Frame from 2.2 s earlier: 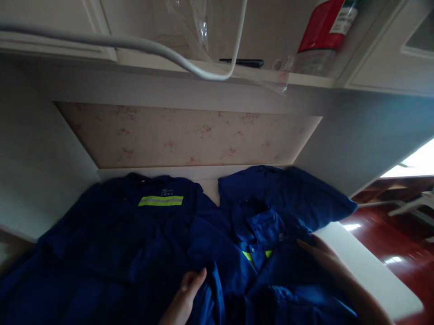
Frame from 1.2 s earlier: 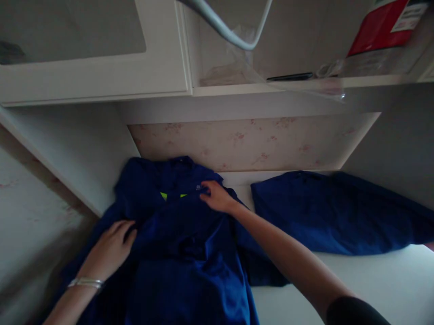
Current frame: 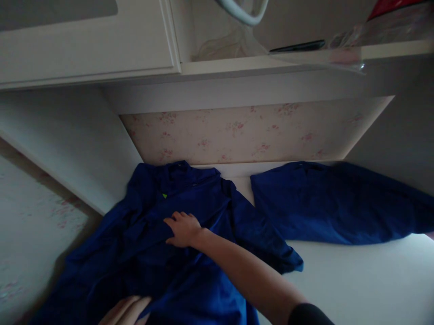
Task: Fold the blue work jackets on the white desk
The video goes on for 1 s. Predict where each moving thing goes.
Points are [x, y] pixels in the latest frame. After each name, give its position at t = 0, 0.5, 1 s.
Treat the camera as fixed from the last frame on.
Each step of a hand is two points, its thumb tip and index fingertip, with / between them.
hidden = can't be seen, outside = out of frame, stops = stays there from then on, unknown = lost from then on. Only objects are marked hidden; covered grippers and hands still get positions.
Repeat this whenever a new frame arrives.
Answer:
blue work jacket with reflective stripes: [170, 253] [171, 245] [187, 230]
right hand: [166, 243]/[165, 222] [242, 214]/[237, 212] [323, 262]/[312, 268]

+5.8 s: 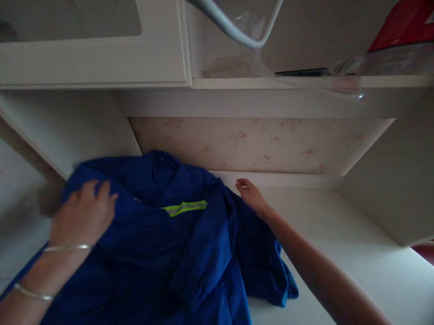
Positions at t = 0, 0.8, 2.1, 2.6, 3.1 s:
right hand: [236, 185]/[233, 182] [314, 254]/[312, 260] [252, 279]/[249, 282] stops

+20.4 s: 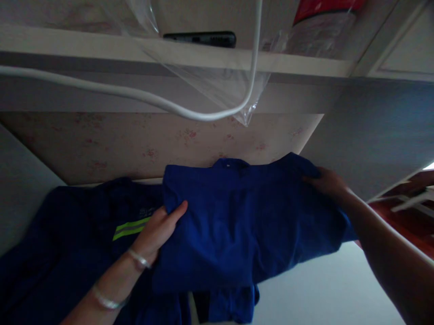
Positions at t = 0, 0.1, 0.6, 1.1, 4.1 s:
blue work jacket with reflective stripes: [95, 253] [95, 253] [95, 253] outside hidden
blue work jacket with reflective stripes: [248, 221] [263, 207] [278, 211] stops
left hand: [188, 200]/[190, 201] [200, 194]/[197, 195] [164, 315]/[166, 291] outside/[121, 323] outside/[17, 263]
right hand: [301, 177]/[306, 172] [309, 170]/[324, 155] [241, 263]/[235, 258] [219, 267]/[221, 267] [235, 316]/[228, 303]

